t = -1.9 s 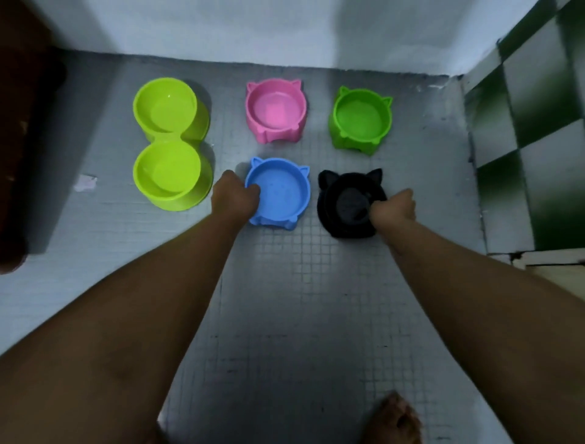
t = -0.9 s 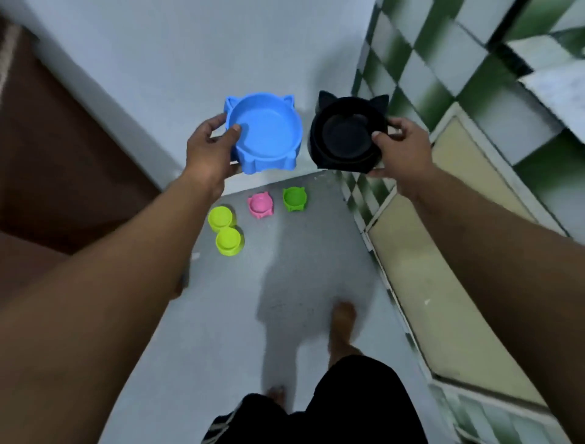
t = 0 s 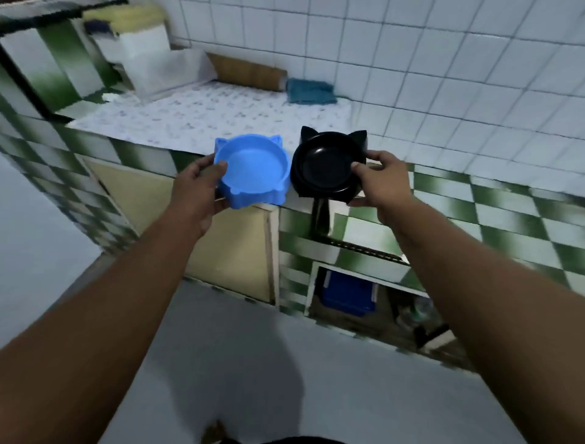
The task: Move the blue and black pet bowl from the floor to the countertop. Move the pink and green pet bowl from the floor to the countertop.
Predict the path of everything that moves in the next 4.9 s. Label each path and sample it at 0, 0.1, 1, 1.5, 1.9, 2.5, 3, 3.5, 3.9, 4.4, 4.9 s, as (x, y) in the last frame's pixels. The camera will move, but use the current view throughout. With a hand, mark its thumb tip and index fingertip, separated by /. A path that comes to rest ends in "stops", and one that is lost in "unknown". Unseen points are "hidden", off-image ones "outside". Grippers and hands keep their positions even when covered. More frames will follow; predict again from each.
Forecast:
blue cat-shaped pet bowl: (253, 169) (305, 168) (487, 178) (486, 192) (481, 191) (485, 191) (482, 189) (482, 189) hidden hidden hidden
black cat-shaped pet bowl: (328, 164) (387, 166) (562, 194) (559, 196) (536, 198) (539, 197) (568, 188) hidden hidden hidden hidden
left hand: (224, 163)/(222, 160) (278, 161)/(275, 157) (473, 169)/(466, 167) (472, 183)/(464, 182) (469, 185)/(458, 185) (478, 181)/(456, 180) (473, 180)/(456, 168) (316, 238)/(291, 224) (146, 310)/(107, 315) (9, 326)/outside (10, 324)/outside
right hand: (354, 165)/(358, 156) (410, 169)/(413, 160) (583, 205)/outside (575, 203)/(575, 197) (549, 203)/(550, 202) (554, 198)/(561, 200) (503, 179)/(504, 171) (347, 215)/(345, 198) (181, 265)/(180, 242) (46, 265)/(57, 249) (42, 278)/(56, 265)

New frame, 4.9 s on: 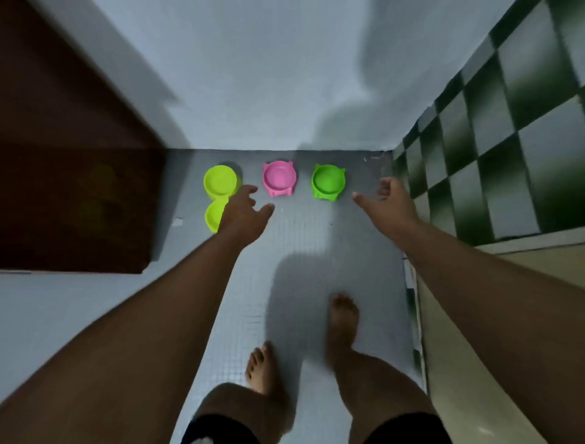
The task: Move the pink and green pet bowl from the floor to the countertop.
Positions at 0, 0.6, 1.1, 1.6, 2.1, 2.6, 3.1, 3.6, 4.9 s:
pink cat-shaped pet bowl: (279, 178) (280, 179) (279, 180) (284, 184) (277, 159) (270, 78) hidden hidden hidden
green cat-shaped pet bowl: (328, 181) (329, 181) (329, 181) (326, 183) (337, 163) (452, 82) hidden hidden hidden
left hand: (273, 206)/(255, 191) (278, 183)/(265, 179) (268, 184)/(262, 183) (275, 187)/(270, 178) (259, 170)/(257, 154) (203, 103)/(197, 53) unknown
right hand: (351, 193)/(377, 183) (332, 186)/(350, 186) (349, 179)/(342, 184) (337, 188)/(340, 176) (352, 169)/(354, 155) (518, 107)/(530, 57) unknown

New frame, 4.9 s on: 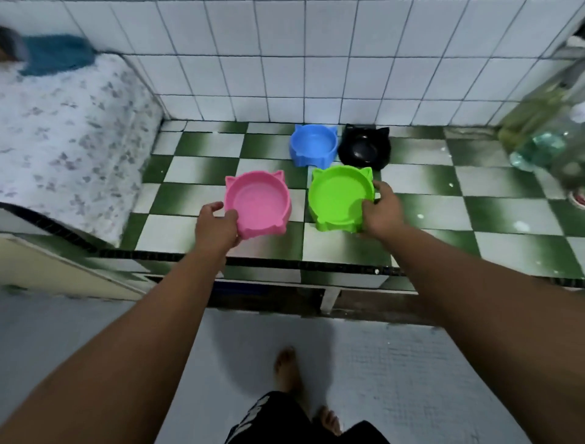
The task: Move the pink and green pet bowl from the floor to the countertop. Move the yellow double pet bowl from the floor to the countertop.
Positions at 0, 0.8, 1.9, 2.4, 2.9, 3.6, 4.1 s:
pink cat-shaped pet bowl: (258, 202) (309, 188) stops
green cat-shaped pet bowl: (342, 197) (373, 189) stops
left hand: (232, 215)/(222, 205) (290, 193)/(281, 188) (287, 183)/(265, 170) (103, 278)/(84, 267) outside outside outside
right hand: (366, 203)/(370, 185) (399, 189)/(403, 189) (334, 170)/(351, 161) (138, 252)/(153, 221) outside outside outside

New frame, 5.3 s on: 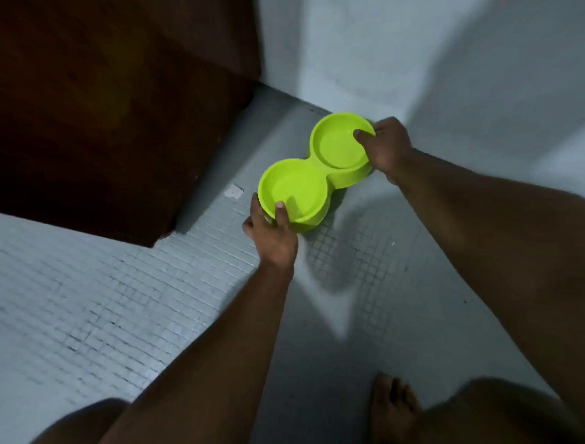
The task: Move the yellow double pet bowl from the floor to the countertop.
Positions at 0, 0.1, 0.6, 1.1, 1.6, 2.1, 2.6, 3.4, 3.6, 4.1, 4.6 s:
yellow double pet bowl: (317, 169) (322, 157) hidden hidden hidden hidden hidden hidden hidden hidden hidden
left hand: (281, 202)/(261, 193) (265, 184)/(249, 175) unknown
right hand: (349, 132)/(362, 144) (381, 113)/(391, 129) unknown

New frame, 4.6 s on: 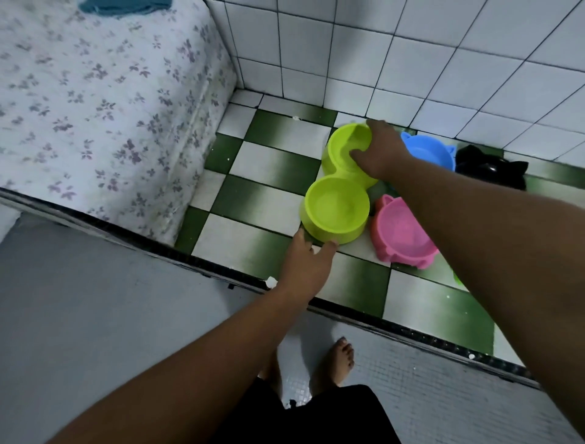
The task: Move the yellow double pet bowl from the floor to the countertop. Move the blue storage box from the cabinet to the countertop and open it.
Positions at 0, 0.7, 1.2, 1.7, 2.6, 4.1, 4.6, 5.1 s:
blue storage box with handle: (270, 272) (270, 272) (270, 272) (278, 263) (247, 328) (245, 195) (264, 161) (260, 144)
left hand: (333, 241)/(320, 228) (246, 360)/(253, 341) (264, 281)/(258, 263) (270, 270)/(258, 244) (227, 362)/(201, 317) (190, 257)/(195, 260) (215, 208)/(219, 210) (229, 263)/(232, 256)
right hand: (349, 150)/(371, 119) (269, 372)/(281, 346) (284, 288)/(305, 273) (278, 276)/(300, 259) (244, 362)/(297, 333) (221, 171)/(251, 136) (244, 120)/(264, 92) (281, 232)/(301, 215)

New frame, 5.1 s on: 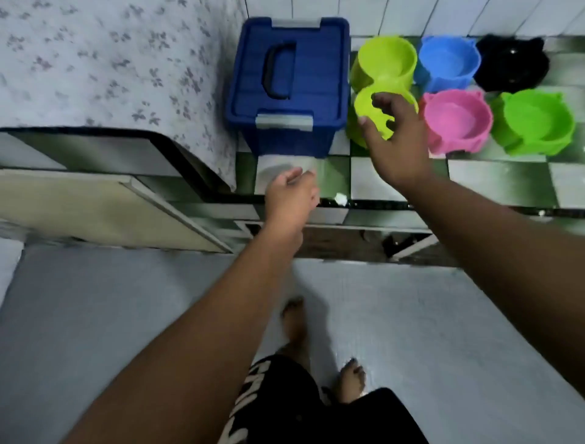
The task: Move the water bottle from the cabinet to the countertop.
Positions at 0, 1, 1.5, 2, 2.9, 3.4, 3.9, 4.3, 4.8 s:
clear water bottle with green label: (383, 227) (383, 227) (384, 224) (384, 248) (565, 271) outside outside outside outside
left hand: (310, 174)/(303, 175) (371, 265)/(359, 259) (381, 245)/(372, 222) (383, 262)/(372, 241) (560, 308)/(528, 249) outside outside outside outside
right hand: (364, 118)/(374, 103) (383, 248)/(392, 241) (386, 219)/(395, 213) (389, 244)/(393, 237) outside outside outside outside outside

